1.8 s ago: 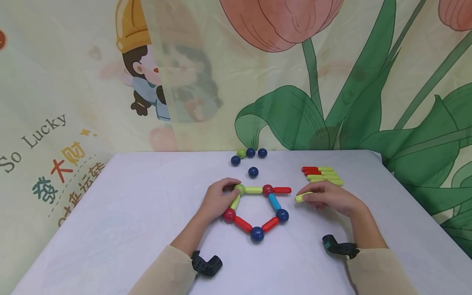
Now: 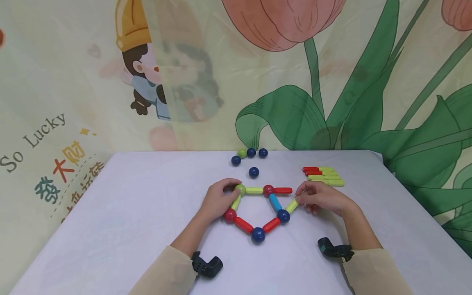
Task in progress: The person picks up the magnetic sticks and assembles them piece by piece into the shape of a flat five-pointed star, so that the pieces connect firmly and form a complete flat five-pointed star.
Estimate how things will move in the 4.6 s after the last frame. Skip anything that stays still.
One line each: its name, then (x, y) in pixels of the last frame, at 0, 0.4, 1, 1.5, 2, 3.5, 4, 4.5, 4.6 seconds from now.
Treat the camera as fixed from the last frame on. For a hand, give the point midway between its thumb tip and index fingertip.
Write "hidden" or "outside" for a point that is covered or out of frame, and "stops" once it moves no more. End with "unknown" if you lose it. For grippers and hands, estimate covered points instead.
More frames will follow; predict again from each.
dark blue magnetic ball: (254, 172) (254, 172) (254, 172) (254, 172) (253, 170) (277, 173) (291, 179) (299, 189) (299, 190)
right hand: (295, 198) (288, 179) (264, 163) (249, 170) (249, 169) (275, 171) (288, 177) (296, 186) (295, 188)

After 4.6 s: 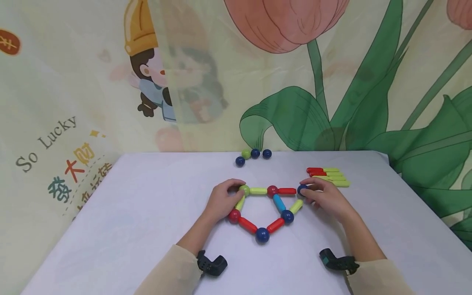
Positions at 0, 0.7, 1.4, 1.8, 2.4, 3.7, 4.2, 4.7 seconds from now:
lime green magnetic stick: (296, 206) (296, 206) (296, 207) (295, 206) (294, 202) (271, 180) (270, 179) (266, 181)
dark blue magnetic ball: (302, 190) (301, 193) (301, 196) (302, 196) (299, 191) (264, 171) (263, 171) (258, 172)
right hand: (299, 188) (298, 191) (299, 200) (297, 200) (298, 192) (285, 194) (292, 190) (323, 182)

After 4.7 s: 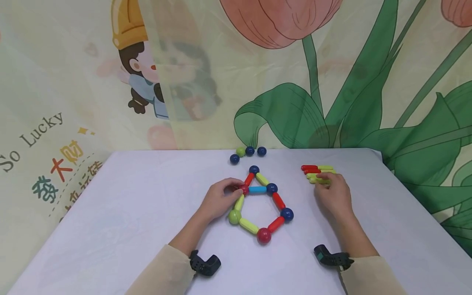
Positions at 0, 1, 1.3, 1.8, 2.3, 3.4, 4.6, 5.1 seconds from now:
lime green magnetic stick: (318, 181) (315, 183) (316, 184) (313, 182) (306, 182) (285, 189) stops
right hand: (318, 180) (318, 184) (316, 186) (314, 185) (305, 183) (284, 191) (299, 182) (321, 181)

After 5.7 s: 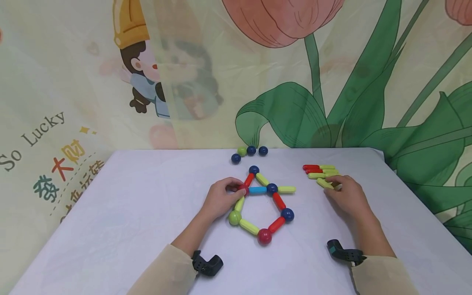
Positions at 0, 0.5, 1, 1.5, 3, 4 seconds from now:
lime green magnetic stick: (325, 184) (323, 183) (318, 178) (314, 178) (295, 203) (293, 203)
right hand: (326, 187) (322, 185) (318, 178) (312, 178) (296, 197) (298, 180)

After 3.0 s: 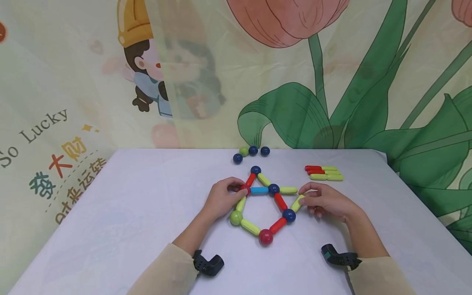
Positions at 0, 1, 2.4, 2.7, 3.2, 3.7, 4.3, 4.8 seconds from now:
dark blue magnetic ball: (265, 152) (265, 152) (265, 152) (265, 151) (266, 152) (267, 150) (273, 148) (281, 149)
right hand: (298, 198) (301, 180) (267, 151) (265, 149) (265, 151) (267, 149) (273, 145) (281, 147)

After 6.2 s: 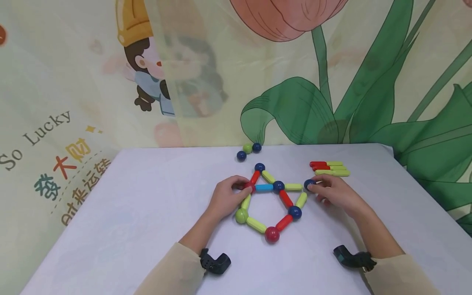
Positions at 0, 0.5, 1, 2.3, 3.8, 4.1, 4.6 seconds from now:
magnetic stick and ball pentagon frame: (268, 207) (268, 208) (267, 208) (267, 208) (275, 213) (286, 213) (281, 213)
lime green magnetic stick: (268, 177) (268, 177) (268, 177) (268, 177) (257, 184) (254, 192) (249, 193)
dark blue magnetic ball: (260, 168) (260, 168) (260, 168) (259, 168) (242, 179) (235, 189) (236, 192)
lime green magnetic stick: (294, 187) (294, 187) (294, 187) (294, 189) (284, 182) (277, 180) (270, 180)
lime green magnetic stick: (301, 200) (301, 200) (301, 200) (302, 202) (297, 189) (290, 182) (284, 181)
dark blue magnetic ball: (309, 185) (308, 187) (308, 186) (308, 190) (295, 177) (283, 172) (276, 170)
left hand: (250, 186) (249, 186) (249, 186) (248, 187) (243, 179) (244, 184) (249, 191)
right hand: (308, 186) (306, 187) (306, 186) (307, 191) (298, 198) (299, 193) (296, 192)

